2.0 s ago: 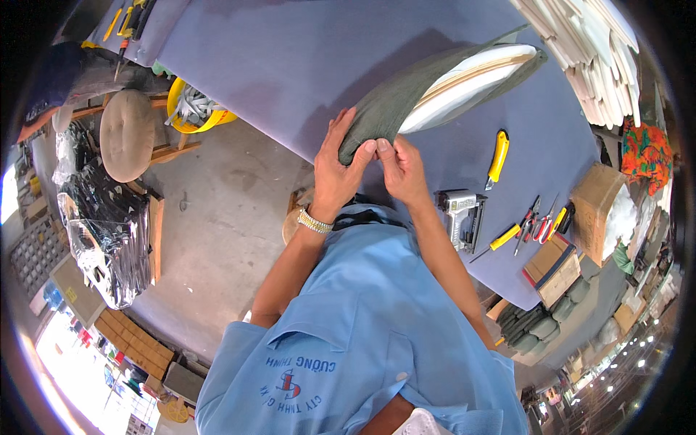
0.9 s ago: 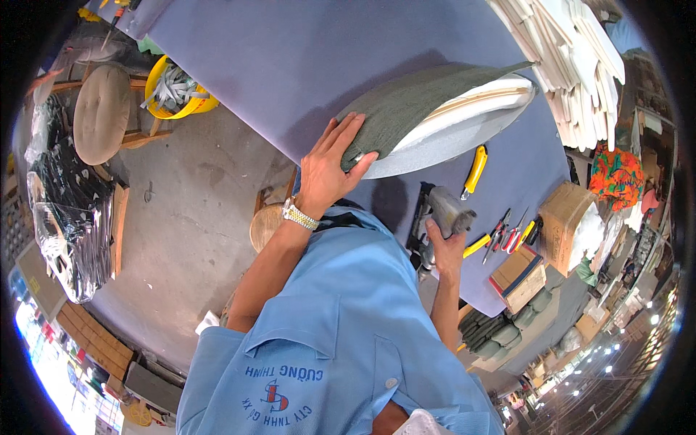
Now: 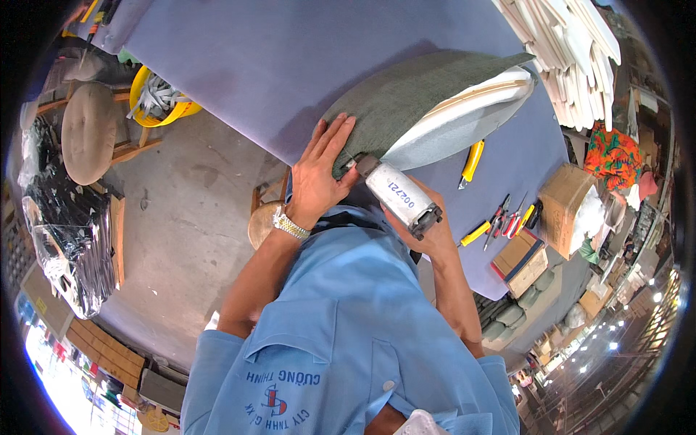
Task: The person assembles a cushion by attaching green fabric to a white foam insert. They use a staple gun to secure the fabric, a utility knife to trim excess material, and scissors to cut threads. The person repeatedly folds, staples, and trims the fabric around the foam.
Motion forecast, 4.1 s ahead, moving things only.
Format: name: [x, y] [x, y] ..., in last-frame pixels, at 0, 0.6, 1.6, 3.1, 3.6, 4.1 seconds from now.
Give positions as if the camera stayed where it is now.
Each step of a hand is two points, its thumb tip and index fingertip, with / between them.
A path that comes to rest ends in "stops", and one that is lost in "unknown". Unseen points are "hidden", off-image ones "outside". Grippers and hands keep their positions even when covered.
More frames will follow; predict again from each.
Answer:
green fabric-covered foam cushion: [428, 109] [421, 95] [428, 112] [403, 191] [414, 185] [420, 176]
silver pneumatic staple gun: [398, 196] [378, 180] [474, 221] stops
large yellow utility knife: [472, 163] [472, 163] [486, 156] [500, 171] stops
left hand: [350, 164]/[350, 118] [337, 148]/[333, 102] [349, 176]/[361, 133] [398, 220]/[413, 149] [416, 210]/[454, 162] [412, 211]/[453, 171]
right hand: [385, 209]/[386, 186] [362, 198]/[366, 168] [473, 160]/[493, 153] [463, 190]/[460, 189] [455, 182]/[449, 194] [450, 198]/[448, 203]

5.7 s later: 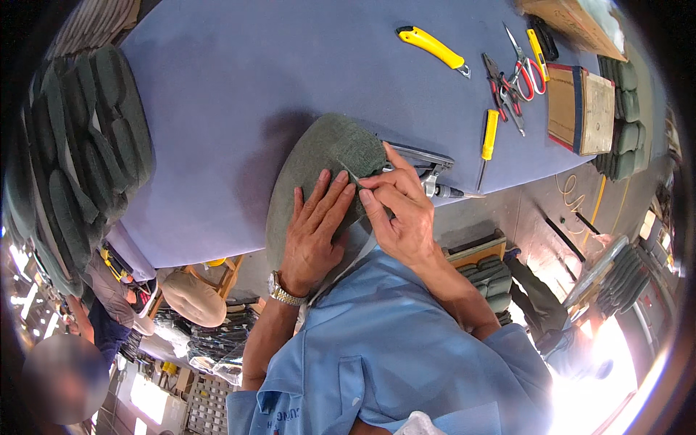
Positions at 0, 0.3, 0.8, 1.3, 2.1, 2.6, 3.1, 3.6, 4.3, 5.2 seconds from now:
green fabric-covered foam cushion: [322, 194] [322, 189] [323, 195] [332, 204] [342, 213] [340, 207] [338, 205] [339, 184] [338, 194] [336, 198]
silver pneumatic staple gun: [422, 172] [422, 172] [422, 172] [422, 172] [413, 169] [442, 173] [433, 202] [414, 202] [399, 180] [417, 196]
left hand: [335, 229]/[353, 185] [336, 224]/[357, 177] [329, 229]/[359, 180] [359, 183]/[351, 126] [381, 170]/[365, 117] [385, 170]/[370, 119] [378, 176]/[371, 122] [372, 181]/[372, 119] [361, 164]/[356, 106] [371, 179]/[348, 133]
right hand: [364, 192]/[370, 199] [369, 183]/[371, 188] [372, 190]/[379, 197] [371, 169]/[375, 177] [398, 187]/[402, 163] [431, 203]/[441, 162] [427, 220]/[428, 175] [412, 232]/[412, 171] [388, 200]/[393, 158] [407, 212]/[414, 169]

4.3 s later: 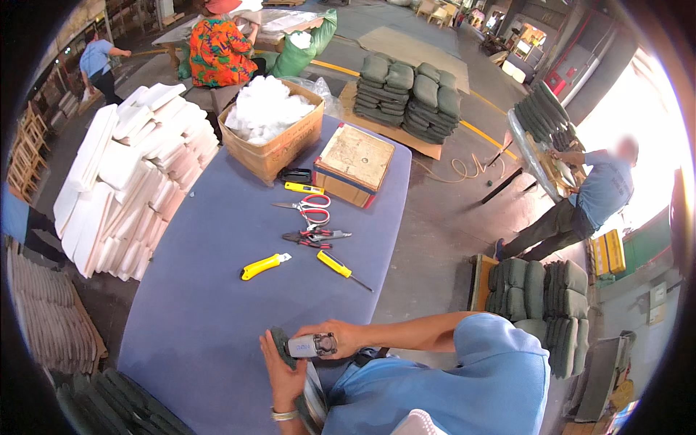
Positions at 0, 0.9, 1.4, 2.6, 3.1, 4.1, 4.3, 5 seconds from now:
silver pneumatic staple gun: [309, 346] [330, 341] [338, 341] [328, 339] [330, 345] [340, 350] stops
left hand: [295, 357]/[261, 335] [305, 358]/[270, 350] [310, 360]/[274, 350] [310, 360]/[272, 342] [303, 366]/[275, 351] [310, 370]/[273, 357] stops
right hand: [318, 359]/[294, 340] [336, 353]/[308, 334] [349, 358]/[319, 338] [339, 356]/[314, 336] [336, 358]/[309, 342] [340, 364]/[313, 348] [344, 362]/[317, 349] [344, 368]/[315, 353]

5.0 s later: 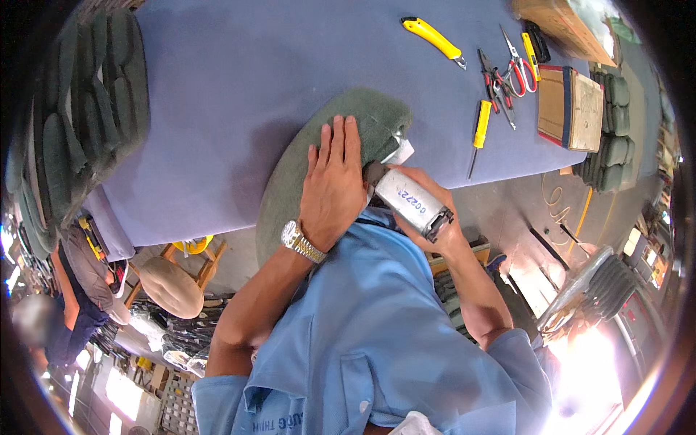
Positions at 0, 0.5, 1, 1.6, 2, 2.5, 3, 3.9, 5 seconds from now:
green fabric-covered foam cushion: [326, 169] [328, 177] [327, 175] [325, 168] [326, 167] [326, 169] [311, 172] [339, 147] [340, 141]
silver pneumatic staple gun: [409, 200] [401, 190] [400, 196] [399, 202] [396, 210] [395, 215] [371, 183] [424, 140] [416, 152]
left hand: [359, 174]/[348, 118] [321, 148]/[316, 116] [348, 183]/[326, 134] [349, 185]/[325, 134] [348, 191]/[329, 138] [338, 193]/[330, 138] [326, 197]/[305, 140] [292, 206]/[277, 192] [356, 147]/[320, 98]
right hand: [392, 213]/[392, 169] [387, 205]/[389, 164] [384, 207]/[389, 166] [388, 211]/[384, 170] [385, 222]/[381, 178] [386, 226]/[380, 187] [364, 208]/[358, 162] [410, 159]/[410, 145] [402, 171]/[402, 125]

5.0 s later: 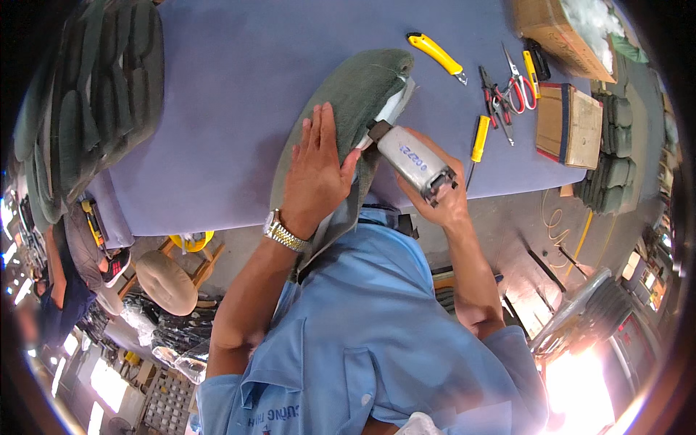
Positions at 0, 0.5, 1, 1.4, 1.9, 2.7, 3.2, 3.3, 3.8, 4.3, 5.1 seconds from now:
silver pneumatic staple gun: [413, 161] [400, 173] [398, 177] [398, 184] [395, 173] [396, 189] [393, 192] [394, 195] [388, 197] [401, 213] [389, 211]
left hand: [357, 154]/[327, 105] [352, 160]/[326, 108] [349, 164]/[327, 107] [348, 163]/[327, 107] [336, 152]/[324, 103] [343, 176]/[316, 126] [345, 177]/[319, 125] [345, 180]/[320, 126] [341, 181]/[313, 125] [346, 184]/[316, 127] [340, 187]/[318, 128]
right hand: [398, 179]/[401, 135] [391, 190]/[383, 141] [390, 197]/[381, 142] [391, 206]/[380, 151] [386, 191]/[378, 150] [384, 206]/[379, 162] [384, 207]/[375, 164] [387, 208]/[375, 168] [377, 215]/[370, 168] [386, 227]/[383, 179] [374, 224]/[368, 175]

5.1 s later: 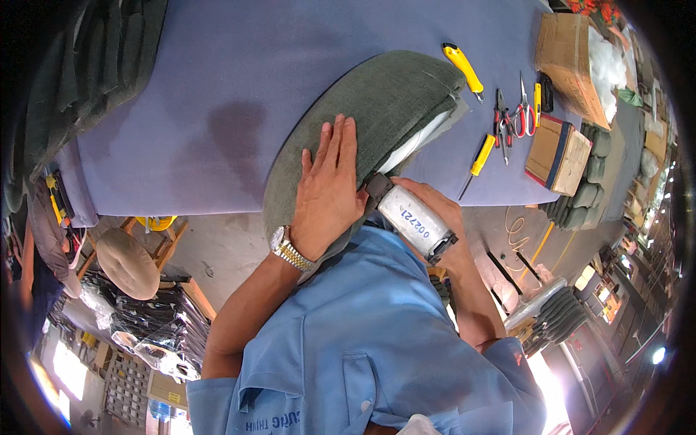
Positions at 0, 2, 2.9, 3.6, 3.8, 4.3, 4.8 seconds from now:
green fabric-covered foam cushion: [359, 141] [339, 112] stops
silver pneumatic staple gun: [413, 219] [486, 217] [434, 178] [423, 171] [424, 172] [424, 172] [419, 165]
left hand: [355, 184]/[348, 119] [452, 229]/[454, 193] [379, 225]/[384, 189] [373, 217]/[376, 179] [378, 217]/[382, 179] [383, 214]/[387, 175] [385, 204]/[385, 169]
right hand: [395, 230]/[396, 180] [497, 229]/[480, 200] [438, 167]/[415, 159] [555, 181]/[552, 180] [561, 191]/[558, 189] [565, 163]/[561, 157] [560, 183]/[557, 182]

